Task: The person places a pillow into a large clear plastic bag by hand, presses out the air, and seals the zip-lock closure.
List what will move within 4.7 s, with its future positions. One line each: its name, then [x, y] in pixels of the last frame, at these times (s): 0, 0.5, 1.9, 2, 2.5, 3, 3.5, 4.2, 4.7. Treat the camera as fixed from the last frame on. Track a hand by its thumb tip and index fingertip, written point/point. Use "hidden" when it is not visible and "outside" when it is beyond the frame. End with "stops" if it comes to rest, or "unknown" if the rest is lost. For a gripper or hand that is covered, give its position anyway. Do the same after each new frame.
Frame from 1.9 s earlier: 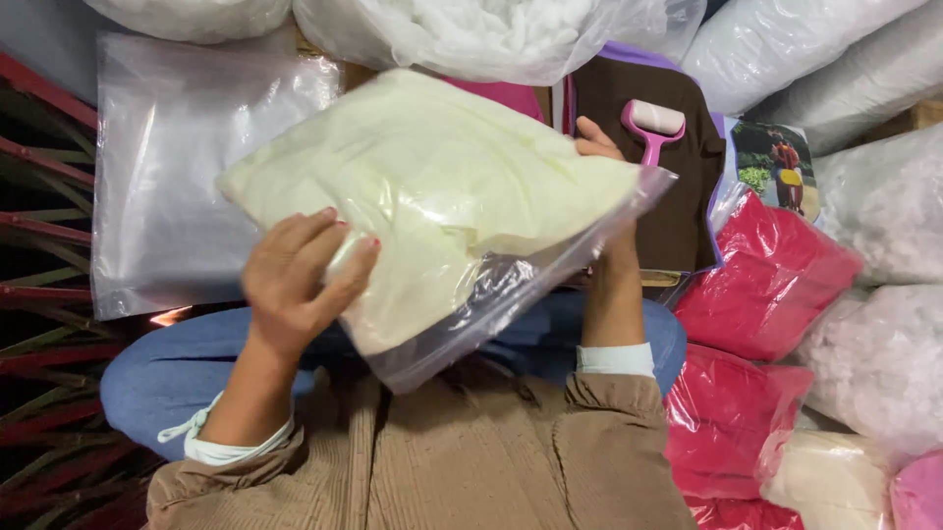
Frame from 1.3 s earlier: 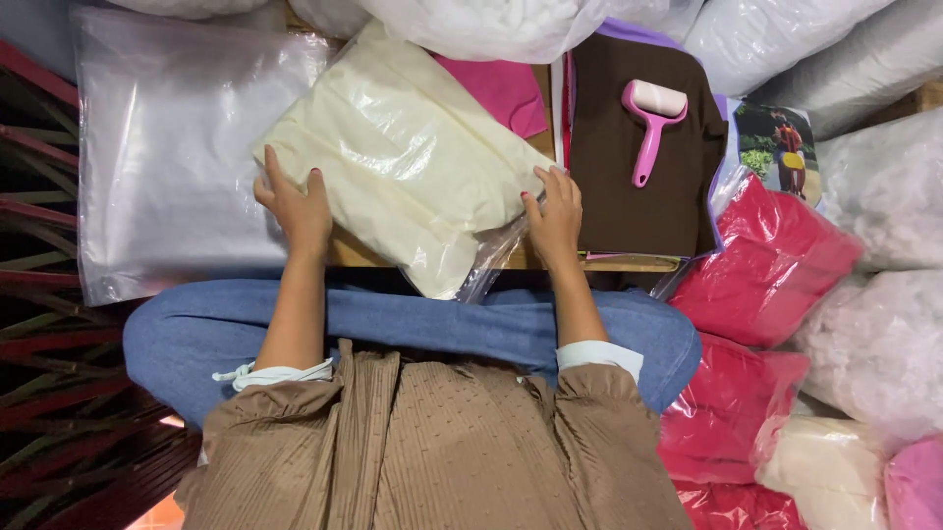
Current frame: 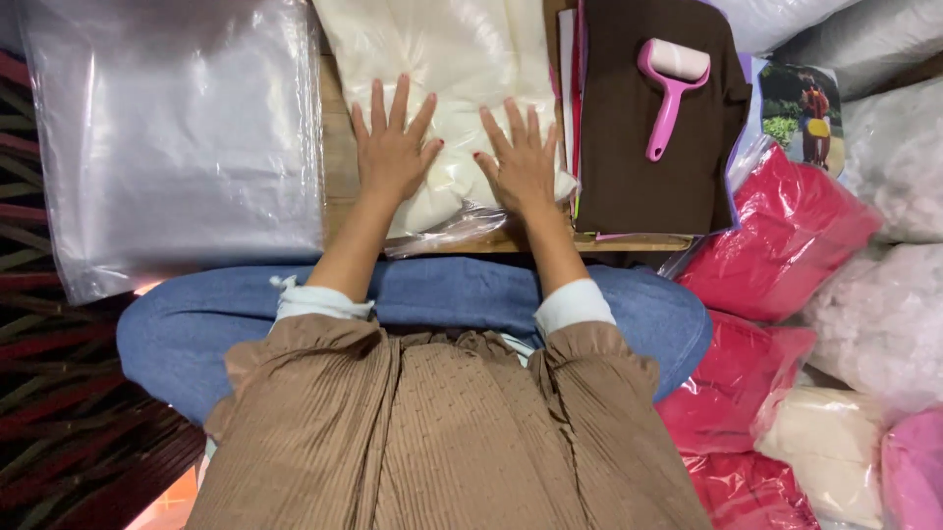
cream pillow in clear zip-lock bag: [446, 103] [454, 114] [454, 126] [456, 123] [449, 106] [434, 110] [481, 133] [475, 213] [472, 223]
left hand: [442, 133]/[431, 83] [464, 249]/[454, 209] [464, 179]/[457, 179] [466, 190]/[458, 187] [453, 219]/[453, 230] [377, 191]/[377, 195] [236, 17]/[252, 33] [403, 158]/[391, 138] [399, 189]/[375, 190]
right hand: [482, 146]/[492, 103] [529, 214]/[520, 192] [491, 235]/[487, 234] [469, 228]/[464, 229] [467, 210]/[474, 213] [515, 207]/[508, 194] [719, 169]/[684, 102] [629, 183]/[625, 190] [600, 199]/[621, 201]

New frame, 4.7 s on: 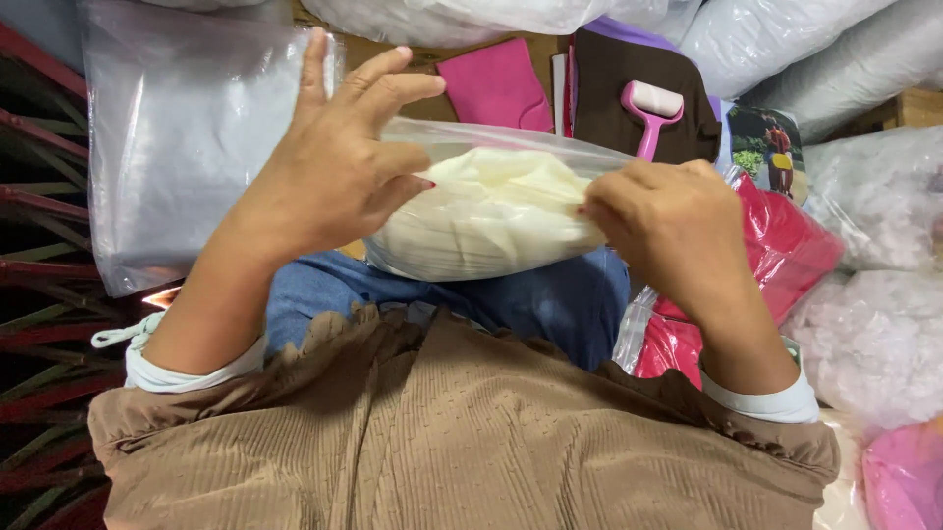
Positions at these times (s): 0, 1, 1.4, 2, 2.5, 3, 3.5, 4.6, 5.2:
cream pillow in clear zip-lock bag: [486, 206] [510, 126] [525, 123] [437, 137] [432, 154] [441, 114] [449, 134] [449, 120] [454, 128]
left hand: [427, 174]/[409, 173] [358, 84]/[356, 69] [368, 84]/[354, 29] [390, 256]/[398, 251] [391, 142]/[360, 109] [405, 89]/[385, 56] [437, 151]/[415, 114] [455, 195]/[456, 163] [448, 234]/[431, 184]
right hand: [592, 191]/[610, 192] [701, 105]/[697, 97] [722, 65]/[708, 69] [589, 181]/[591, 182] [461, 174]/[478, 129] [462, 112]/[483, 78] [472, 140]/[490, 104] [487, 238]/[476, 189] [537, 191]/[545, 150]

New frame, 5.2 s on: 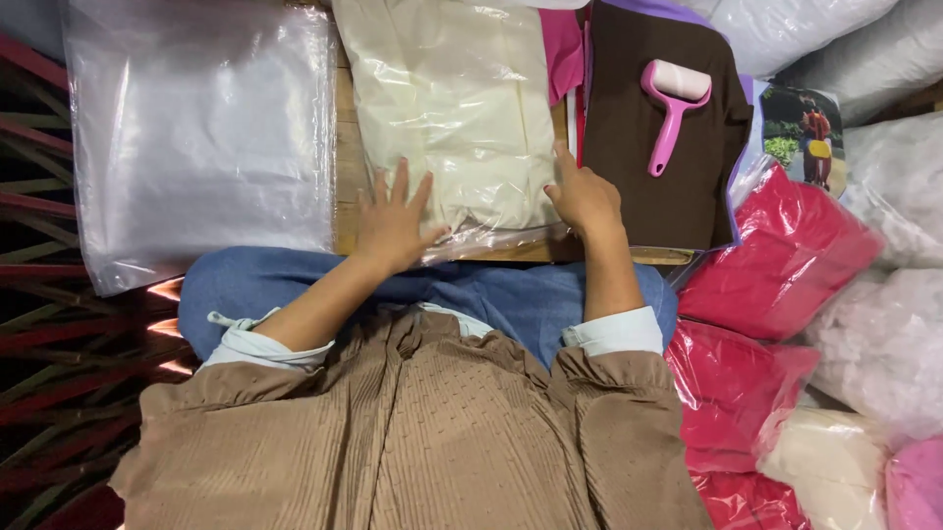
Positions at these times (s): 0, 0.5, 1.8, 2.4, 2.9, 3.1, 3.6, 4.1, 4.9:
cream pillow in clear zip-lock bag: [454, 121] [451, 122] [510, 58] [523, 65] [530, 70] [536, 75] [540, 81] [537, 79] [543, 94]
left hand: [447, 235]/[429, 181] [393, 166]/[359, 120] [409, 35]/[395, 23] [432, 83]/[430, 71] [435, 88]/[428, 87] [440, 97]/[433, 95] [439, 105]/[431, 104] [443, 104]/[432, 91] [498, 124]/[490, 117]
right hand: [544, 188]/[553, 144] [524, 149]/[554, 108] [569, 85]/outside [527, 93]/[539, 95] [503, 108]/[510, 105] [506, 111]/[512, 110] [501, 118]/[505, 117] [516, 104]/[524, 102] [506, 107]/[516, 104]

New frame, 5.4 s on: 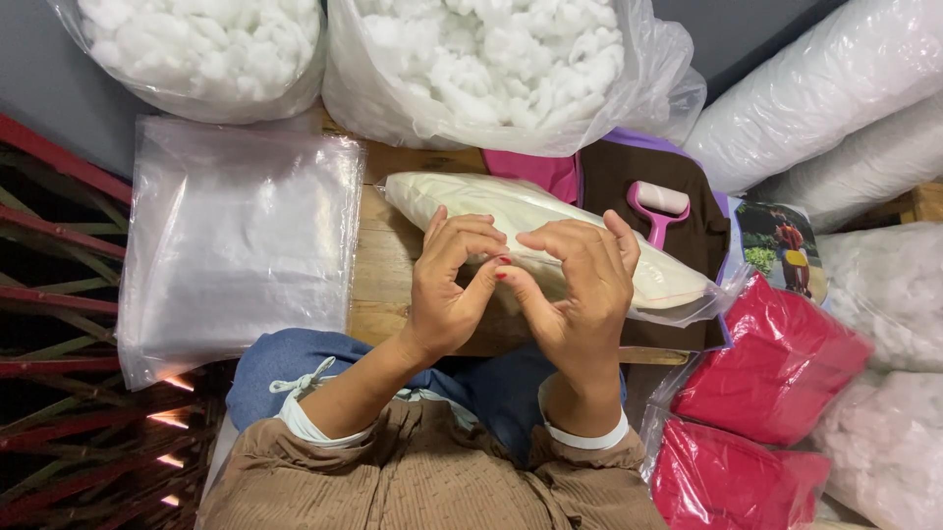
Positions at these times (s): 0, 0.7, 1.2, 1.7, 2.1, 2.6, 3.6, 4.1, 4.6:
cream pillow in clear zip-lock bag: [545, 238] [541, 247] [536, 241] [534, 239] [529, 240] [530, 237] [535, 243] [520, 235] [514, 230]
left hand: [509, 259]/[507, 257] [486, 253]/[486, 252] [487, 255]/[481, 256] [484, 257]/[472, 242] [477, 257]/[474, 228] [486, 257]/[474, 227] [481, 245]/[473, 243] [442, 222]/[436, 224] [446, 229]/[433, 219]
right hand: [508, 255]/[522, 250] [499, 259]/[505, 257] [499, 256]/[504, 259] [502, 256]/[510, 239] [497, 256]/[504, 241] [503, 254]/[516, 236] [502, 256]/[507, 253] [508, 248]/[514, 248] [497, 235]/[501, 247]

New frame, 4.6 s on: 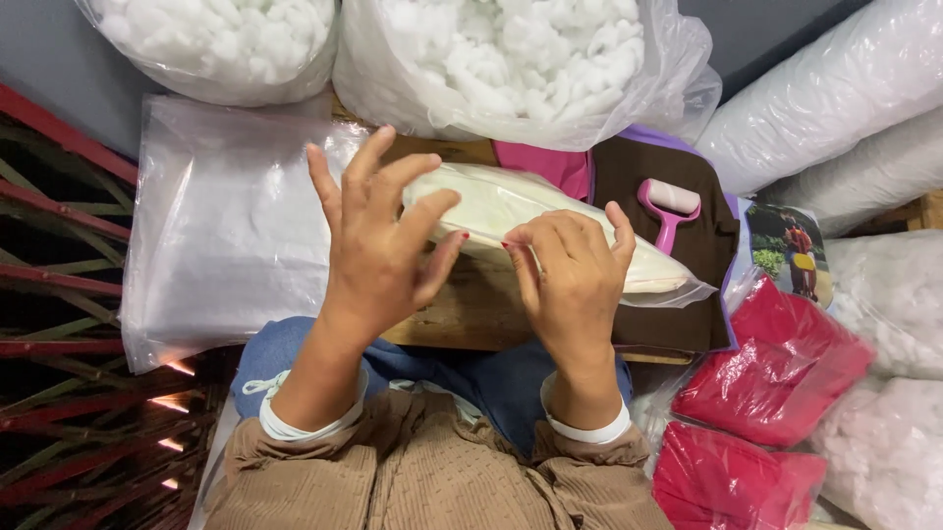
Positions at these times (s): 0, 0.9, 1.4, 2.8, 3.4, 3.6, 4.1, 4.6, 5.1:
cream pillow in clear zip-lock bag: [530, 225] [528, 220] [527, 218] [447, 189] [425, 173] [416, 171] [384, 177] stops
left hand: [461, 222]/[449, 211] [450, 210]/[455, 238] [467, 210]/[461, 229] [411, 177]/[408, 192] [434, 186]/[430, 200] [425, 181]/[421, 196] [496, 238]/[488, 244] stops
right hand: [513, 230]/[516, 242] [511, 225]/[516, 242] [514, 227]/[517, 236] [549, 228]/[554, 226] [560, 243]/[578, 239] [556, 242]/[567, 252] [533, 245]/[540, 254] [525, 250]/[531, 252] [525, 243]/[532, 252]

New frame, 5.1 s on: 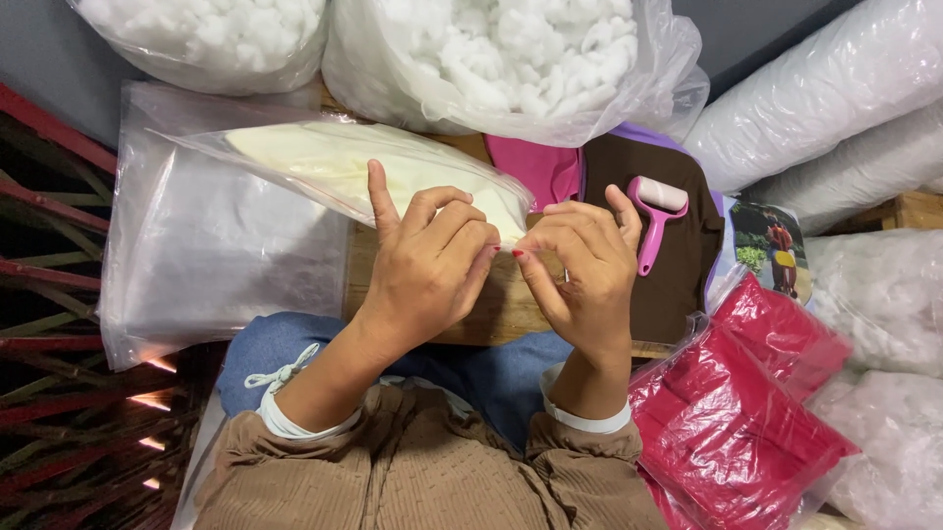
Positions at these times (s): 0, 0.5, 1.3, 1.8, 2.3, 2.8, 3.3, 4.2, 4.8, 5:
cream pillow in clear zip-lock bag: [376, 177] [382, 178] [395, 179] [402, 179] [401, 180] [401, 178] [408, 179] stops
left hand: [491, 235]/[486, 249] [481, 226]/[475, 239] [481, 223]/[478, 237] [487, 224]/[482, 237] [481, 220]/[477, 235] [483, 218]/[479, 232] [492, 219]/[485, 235] [480, 219]/[476, 234] [489, 218]/[484, 233] [487, 215]/[482, 222]
right hand: [522, 241]/[528, 250] [527, 238]/[533, 243] [526, 239]/[543, 243] [542, 230]/[547, 244] [536, 229]/[542, 236] [520, 231]/[533, 233] [523, 225]/[531, 241] [532, 225]/[537, 238] [519, 227]/[527, 237] [522, 219]/[531, 235]

